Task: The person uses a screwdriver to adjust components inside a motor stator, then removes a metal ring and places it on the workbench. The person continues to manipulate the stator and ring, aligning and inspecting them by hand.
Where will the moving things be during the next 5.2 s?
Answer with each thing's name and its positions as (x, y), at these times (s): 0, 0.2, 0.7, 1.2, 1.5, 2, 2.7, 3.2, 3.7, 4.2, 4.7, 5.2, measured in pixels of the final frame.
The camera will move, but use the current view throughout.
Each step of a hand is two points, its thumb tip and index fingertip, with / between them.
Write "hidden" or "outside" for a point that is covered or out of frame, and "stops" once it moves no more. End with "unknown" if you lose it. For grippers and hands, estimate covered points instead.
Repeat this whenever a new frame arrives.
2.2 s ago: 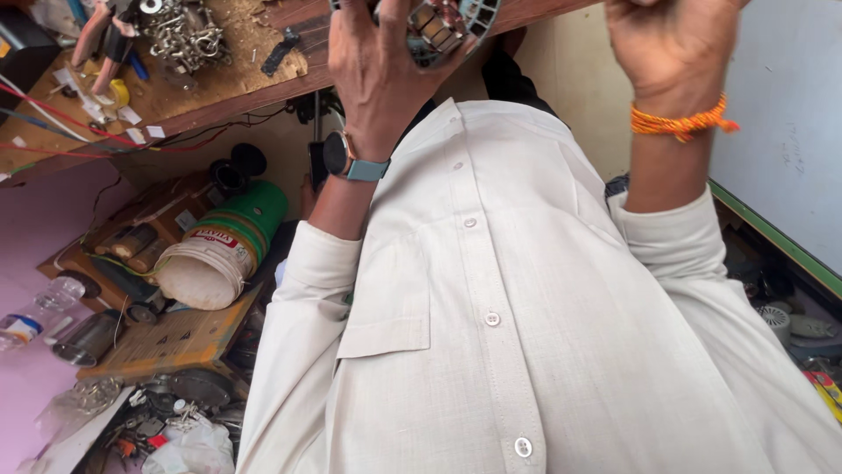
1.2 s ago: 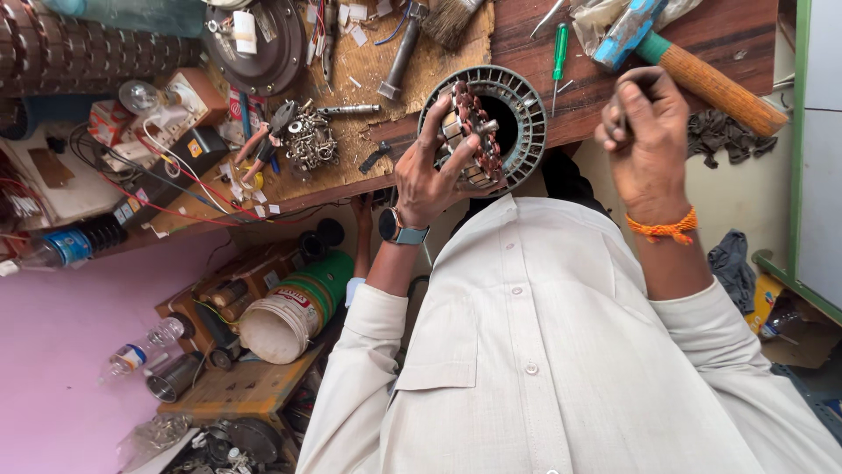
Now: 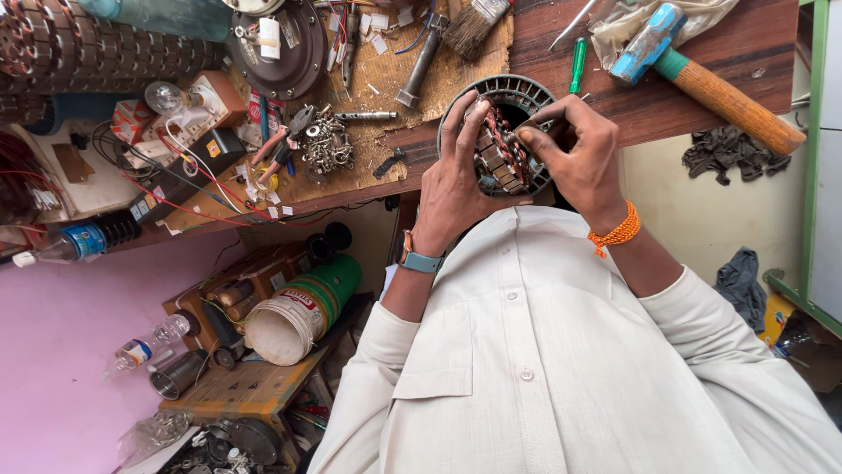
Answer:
copper-wound motor stator with shaft: (500, 150) (508, 145) (522, 141) (527, 142) (521, 144) (513, 148) (518, 146) (504, 141) (505, 138) (512, 142) (520, 140) (503, 129)
small dark metal hand tool: (550, 124) (545, 120) (567, 126) (569, 122) (567, 124) (555, 127) (561, 138) (578, 117) (541, 107) (561, 133) (551, 108) (624, 115)
left hand: (529, 203)/(481, 99) (537, 194)/(492, 98) (554, 190)/(505, 97) (555, 189)/(508, 94) (549, 192)/(504, 98) (544, 192)/(496, 100) (545, 195)/(502, 100) (540, 183)/(478, 91) (541, 179)/(475, 93) (543, 186)/(484, 92) (551, 186)/(495, 87) (540, 166)/(473, 75)
right hand: (521, 126)/(537, 118) (523, 123)/(538, 117) (537, 120)/(553, 115) (538, 117)/(555, 112) (534, 119)/(553, 114) (528, 123)/(549, 123) (540, 128)/(560, 128) (543, 108)/(562, 112) (518, 113)/(542, 111) (522, 119)/(546, 117) (531, 114)/(555, 116) (588, 107)/(603, 109)

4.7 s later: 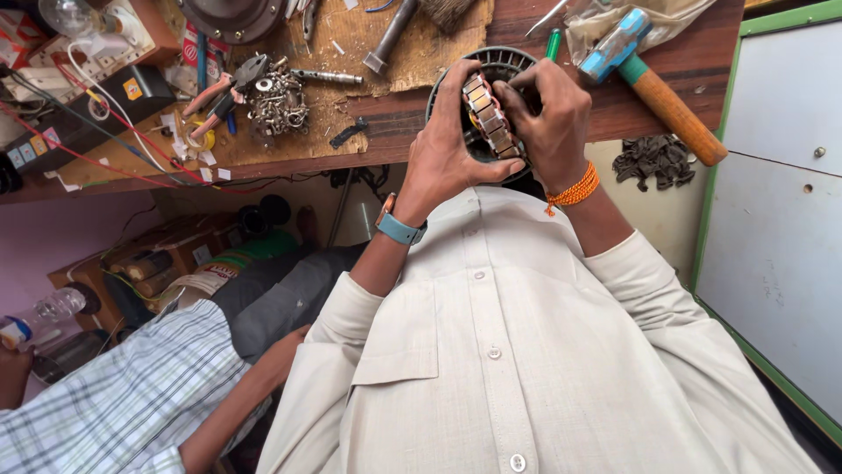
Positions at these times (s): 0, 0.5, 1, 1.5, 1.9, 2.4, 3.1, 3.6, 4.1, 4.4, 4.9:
copper-wound motor stator with shaft: (491, 118) (476, 105) (465, 114) (474, 114) (481, 109) (490, 110) (482, 117) (488, 125) stops
small dark metal hand tool: (524, 90) (588, 106) (580, 95) (518, 103) (510, 76) (531, 94) (516, 94) (534, 103) (563, 100) (529, 117) (525, 110)
left hand: (516, 168)/(471, 60) (507, 147)/(452, 43) (502, 157)/(437, 62) (504, 159)/(451, 58) (507, 154)/(456, 52) (514, 158)/(465, 52) (506, 164)/(465, 58) (509, 172)/(478, 64) (507, 173)/(461, 74) (505, 171)/(468, 69) (510, 170)/(469, 67)
right hand: (504, 94)/(526, 98) (557, 94)/(568, 99) (554, 89)/(563, 89) (486, 87)/(499, 81) (490, 82)/(504, 80) (496, 81)/(511, 77) (495, 94)/(509, 88) (516, 92)/(530, 91) (531, 91)/(542, 80) (504, 105)/(513, 96) (502, 97)/(506, 94)

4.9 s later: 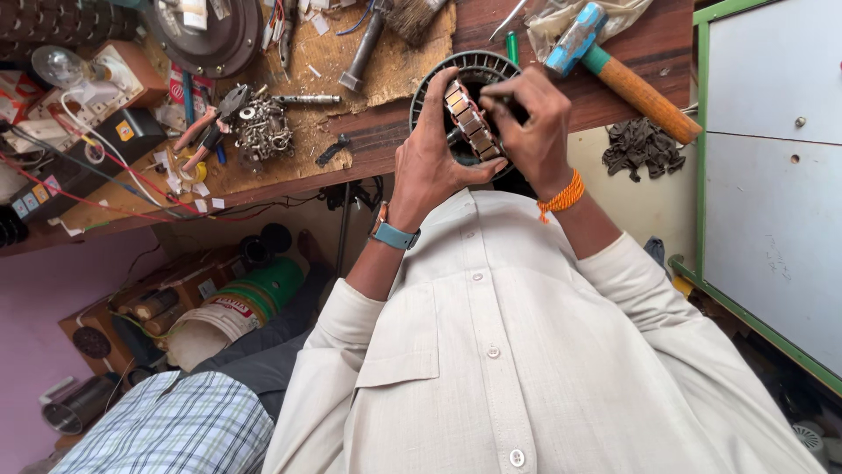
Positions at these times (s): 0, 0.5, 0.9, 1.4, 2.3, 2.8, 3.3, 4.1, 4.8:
copper-wound motor stator with shaft: (471, 122) (496, 143) (491, 133) (439, 94) (442, 91) (449, 81) (455, 67) outside outside
grey slotted ring stand: (471, 112) (494, 128) (494, 123) (447, 88) (447, 79) stops
small dark metal hand tool: (509, 103) (527, 111) (570, 110) (519, 57) (502, 77) (560, 27) hidden hidden hidden
left hand: (502, 166)/(448, 66) (515, 190)/(482, 86) (514, 180)/(473, 79) (480, 155)/(426, 60) (477, 133)/(406, 34) (489, 129)/(412, 24) (492, 111)/(410, 23) (389, 154)/(373, 130) (389, 194)/(379, 182)
right hand: (484, 93)/(488, 90) (508, 111)/(510, 101) (547, 95)/(549, 93) (498, 55)/(503, 26) (471, 80)/(483, 74) (535, 15)/(543, 18) (508, 60)/(509, 35) outside outside

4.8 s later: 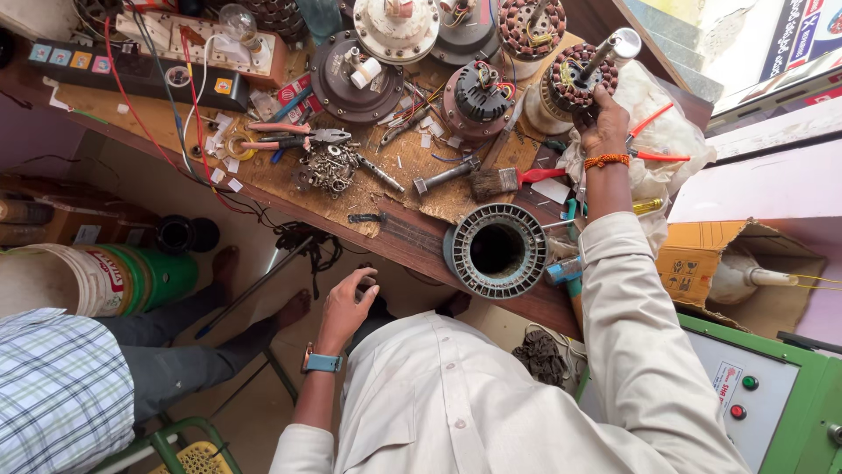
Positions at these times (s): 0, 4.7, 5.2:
left hand: (376, 287)/(373, 272) outside outside

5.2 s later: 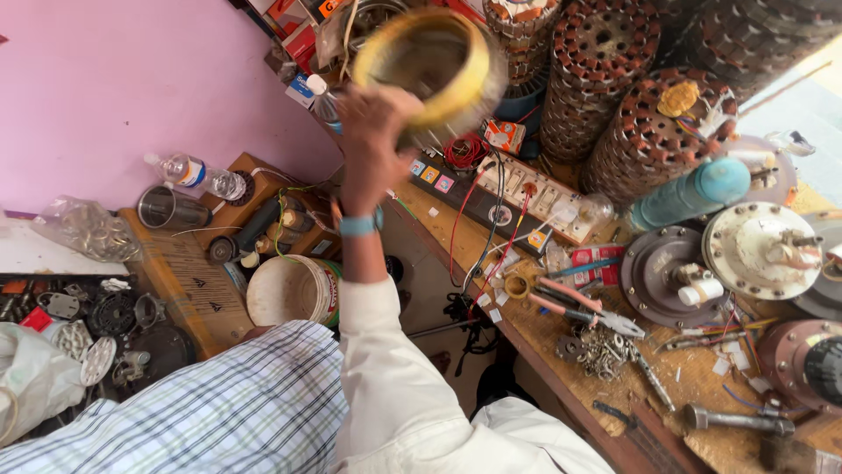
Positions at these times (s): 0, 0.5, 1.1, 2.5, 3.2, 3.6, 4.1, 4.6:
round metal housing with yellow ring: (429, 76) outside outside outside stops
left hand: (422, 148)/(420, 105) outside outside (651, 454)/(669, 441) outside outside/(673, 463) outside/(617, 452) outside/(621, 457)
right hand: outside/(821, 413) outside outside outside outside outside outside outside

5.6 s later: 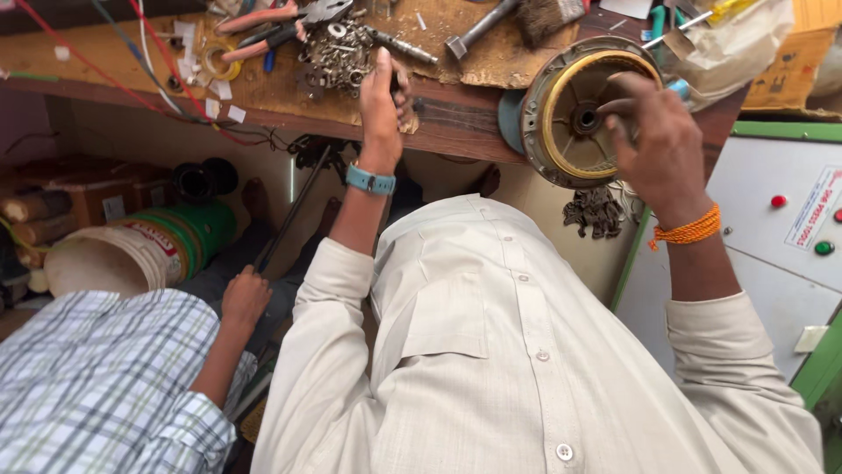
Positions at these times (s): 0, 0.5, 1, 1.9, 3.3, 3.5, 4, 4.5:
round metal housing with yellow ring: (595, 116) (595, 116) (595, 116) (590, 111) (577, 113) stops
left hand: (380, 55)/(400, 86) outside/(435, 11) (456, 15)/(454, 10) (551, 111)/(534, 56) (504, 42)/(503, 31) (496, 39)/(495, 32) (479, 48)/(480, 41) (478, 87)/(476, 71)
right hand: (610, 114)/(610, 74) (604, 135)/(595, 107) (598, 141)/(584, 132) (594, 131)/(587, 131) (665, 245)/(648, 232) (658, 249)/(644, 232) (680, 197)/(674, 190) (644, 92)/(648, 81)

